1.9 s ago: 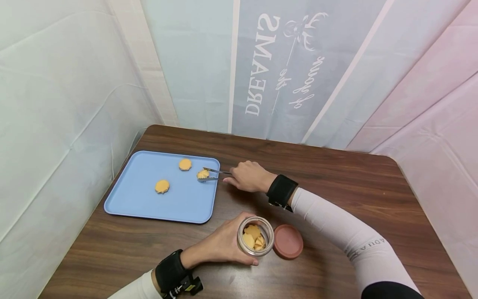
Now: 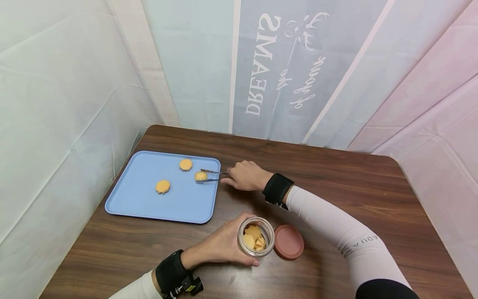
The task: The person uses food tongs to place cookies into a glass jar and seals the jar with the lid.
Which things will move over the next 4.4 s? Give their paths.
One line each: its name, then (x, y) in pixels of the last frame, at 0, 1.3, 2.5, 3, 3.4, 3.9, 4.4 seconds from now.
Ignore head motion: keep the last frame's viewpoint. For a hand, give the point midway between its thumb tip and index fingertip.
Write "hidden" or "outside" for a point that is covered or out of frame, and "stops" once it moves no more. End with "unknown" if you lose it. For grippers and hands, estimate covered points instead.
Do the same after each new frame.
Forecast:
metal food tongs: (217, 176) (217, 179) (219, 179) (230, 179) (239, 183) (258, 190) (281, 214)
yellow flower-shaped cookie: (201, 176) (202, 179) (203, 178) (213, 177) (221, 181) (237, 186) (252, 209)
right hand: (231, 182) (232, 186) (235, 185) (248, 187) (260, 191) (284, 202) (310, 228)

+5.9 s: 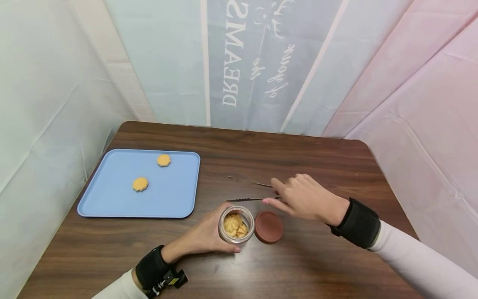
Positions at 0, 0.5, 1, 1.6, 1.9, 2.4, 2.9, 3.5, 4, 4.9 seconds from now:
metal food tongs: (255, 191) (242, 182) (228, 174) (217, 168) (211, 166) (204, 163) (199, 161) (191, 162) (183, 160) (178, 161)
right hand: (278, 202) (264, 192) (250, 183) (236, 176) (230, 173) (222, 168) (216, 166) (207, 167) (199, 167) (192, 166)

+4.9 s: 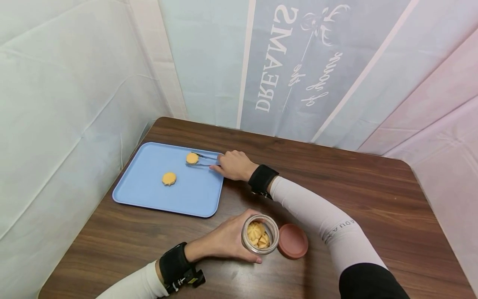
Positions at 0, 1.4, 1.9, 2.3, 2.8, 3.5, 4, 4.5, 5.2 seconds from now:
metal food tongs: (207, 161) (211, 163) (214, 165) (220, 167) (231, 171) (246, 179) (256, 189) (274, 205) (293, 228)
yellow flower-shaped cookie: (193, 158) (197, 160) (198, 162) (204, 163) (213, 167) (226, 175) (234, 183) (249, 197) (263, 221)
right hand: (220, 168) (224, 169) (229, 173) (236, 175) (247, 179) (264, 189) (278, 201) (300, 218) (321, 243)

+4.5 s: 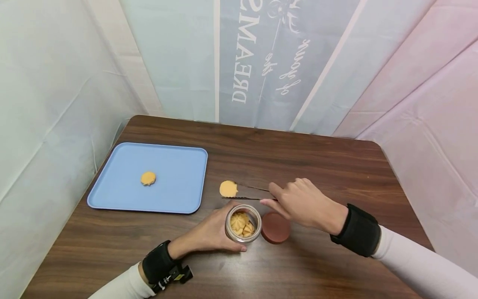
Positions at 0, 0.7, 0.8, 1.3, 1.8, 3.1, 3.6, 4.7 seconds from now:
metal food tongs: (252, 194) (271, 215) (271, 216) (271, 218) (269, 202) (220, 176) (203, 174) (179, 172)
yellow flower-shaped cookie: (229, 189) (243, 211) (245, 213) (241, 221) (241, 221) hidden hidden hidden
right hand: (277, 204) (297, 226) (298, 228) (297, 228) (294, 214) (241, 183) (224, 181) (198, 176)

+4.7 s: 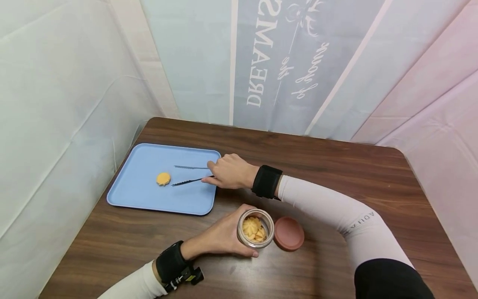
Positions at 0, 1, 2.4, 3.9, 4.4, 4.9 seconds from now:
metal food tongs: (193, 174) (183, 175) (181, 176) (201, 176) (212, 177) (220, 180)
yellow flower-shaped cookie: (164, 179) (164, 179) (164, 178) (184, 175) (195, 176) (202, 180)
right hand: (212, 179) (199, 179) (197, 180) (219, 181) (232, 183) (241, 187)

